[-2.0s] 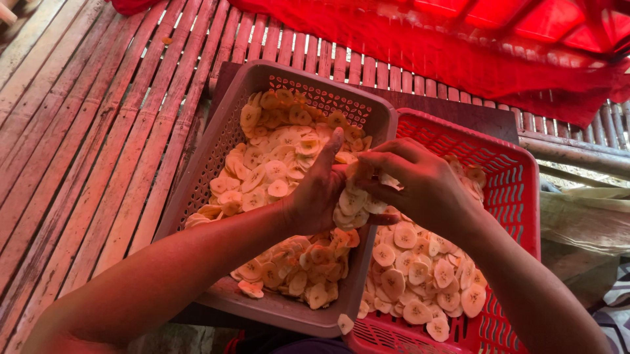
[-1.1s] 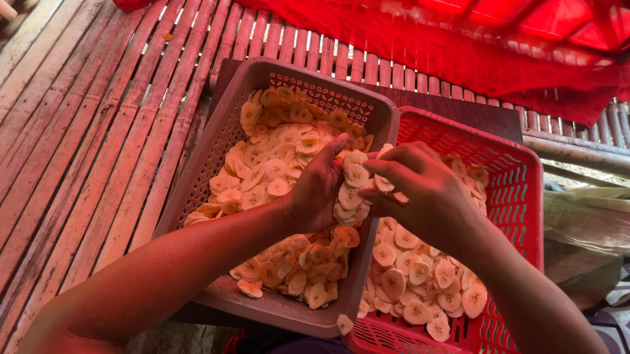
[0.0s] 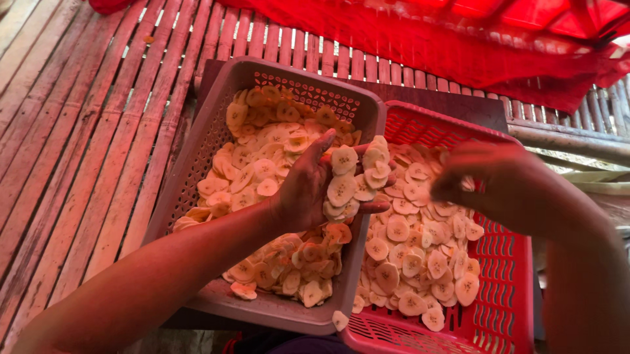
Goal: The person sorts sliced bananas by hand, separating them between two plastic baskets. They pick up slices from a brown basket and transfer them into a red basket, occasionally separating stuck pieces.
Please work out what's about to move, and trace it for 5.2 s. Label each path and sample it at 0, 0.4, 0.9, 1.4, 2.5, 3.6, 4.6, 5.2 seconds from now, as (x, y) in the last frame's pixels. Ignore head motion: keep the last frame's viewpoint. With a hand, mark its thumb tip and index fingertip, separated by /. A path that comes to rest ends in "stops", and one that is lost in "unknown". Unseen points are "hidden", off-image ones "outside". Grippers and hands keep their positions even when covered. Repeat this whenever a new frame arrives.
handful of banana slices: (352, 181) (356, 181) (346, 196) (355, 173) (366, 178) (359, 183) (347, 179) (347, 172)
left hand: (332, 131)/(384, 144) (330, 129)/(387, 147) (330, 132)/(388, 167) (357, 151)/(370, 150) (370, 176)/(378, 169) (364, 172)/(379, 175) (318, 123)/(379, 153) (305, 118)/(371, 136)
right hand: (442, 200)/(438, 197) (430, 206)/(429, 191) (365, 192)/(344, 159) (400, 159)/(389, 146) (467, 243)/(466, 247) (392, 198)/(383, 176) (347, 206)/(341, 189) (383, 254)/(396, 238)

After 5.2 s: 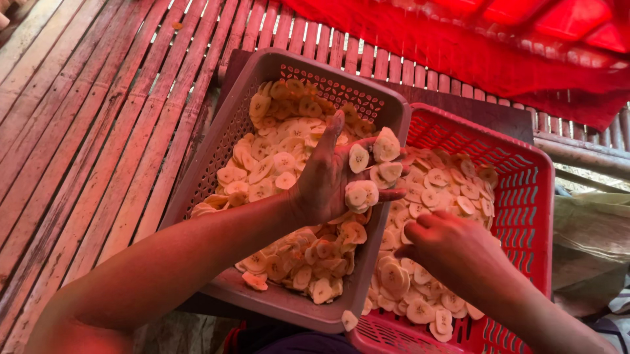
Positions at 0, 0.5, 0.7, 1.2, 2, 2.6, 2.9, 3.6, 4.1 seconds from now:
handful of banana slices: (372, 171) (371, 173) (370, 172) (369, 164) (378, 192) (380, 190) (384, 182) (384, 203) (383, 179)
banana slice: hidden hidden hidden hidden hidden (379, 177) (420, 180) hidden hidden
left hand: (335, 113)/(399, 137) (344, 125)/(401, 156) (345, 121)/(402, 152) (334, 109)/(397, 132) (355, 132)/(416, 160) (365, 128)/(424, 158) (359, 126)/(414, 149) (368, 142)/(424, 180) (355, 119)/(407, 144)
right hand: (399, 257)/(414, 243) (364, 215)/(367, 191) (363, 217)/(371, 200) (410, 274)/(401, 274) (388, 188)/(385, 175) (390, 180)/(397, 172) (444, 194)/(443, 183) (390, 197)/(386, 171) (436, 276)/(440, 264)

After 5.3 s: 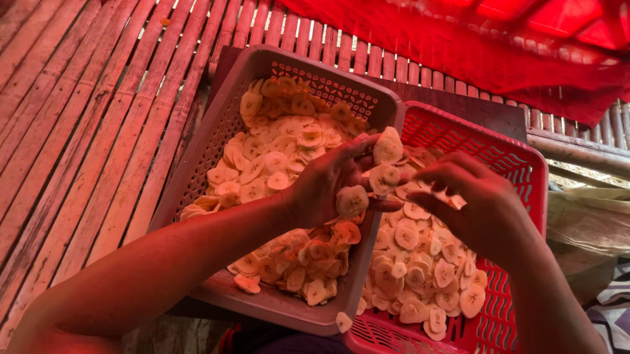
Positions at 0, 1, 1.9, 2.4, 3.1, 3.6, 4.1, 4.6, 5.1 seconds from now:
handful of banana slices: (373, 176) (371, 146) (360, 163) (368, 170) (362, 147) (370, 139) (383, 153) (387, 158) (376, 152)
banana slice: hidden hidden hidden (362, 196) (372, 220) hidden hidden hidden hidden
left hand: (360, 138)/(395, 138) (366, 153)/(378, 112) (333, 111)/(375, 129) (341, 120)/(386, 140) (333, 104)/(376, 115) (326, 114)/(383, 124) (386, 175)/(388, 143) (385, 173)/(388, 149) (370, 153)/(374, 141)
right hand: (417, 200)/(418, 179) (384, 190)/(408, 142) (403, 228)/(401, 212) (387, 195)/(384, 181) (396, 215)/(392, 205) (352, 218)/(355, 181) (397, 184)/(412, 157) (399, 186)/(415, 168) (413, 216)/(398, 203)

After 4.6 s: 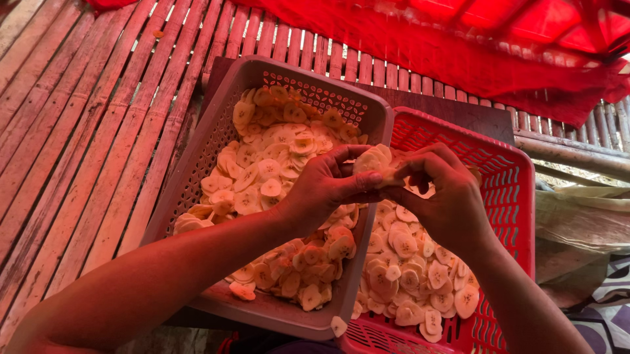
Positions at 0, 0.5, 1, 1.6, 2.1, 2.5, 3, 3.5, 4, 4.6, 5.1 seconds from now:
handful of banana slices: (374, 163) (363, 157) (367, 160) (361, 158) (368, 160) (368, 156) (365, 152) (379, 164) (374, 176) (383, 183) (379, 179)
banana slice: hidden hidden hidden (377, 175) (392, 190) hidden hidden hidden hidden hidden hidden
left hand: (372, 178)/(376, 155) (357, 159)/(361, 147) (369, 172)/(366, 149) (366, 175)/(362, 149) (373, 191)/(373, 150) (346, 147)/(373, 154) (349, 151)/(366, 150) (364, 173)/(378, 155) (365, 166)/(372, 166) (365, 171)/(381, 174) (362, 168)/(375, 172)
right hand: (386, 189)/(401, 172) (401, 219)/(385, 207) (388, 203)/(399, 177) (435, 192)/(428, 185) (413, 192)/(403, 179) (440, 222)/(422, 205) (376, 229)/(372, 220) (389, 186)/(402, 158) (391, 200)/(391, 185) (400, 203)/(405, 171) (392, 196)/(396, 185)

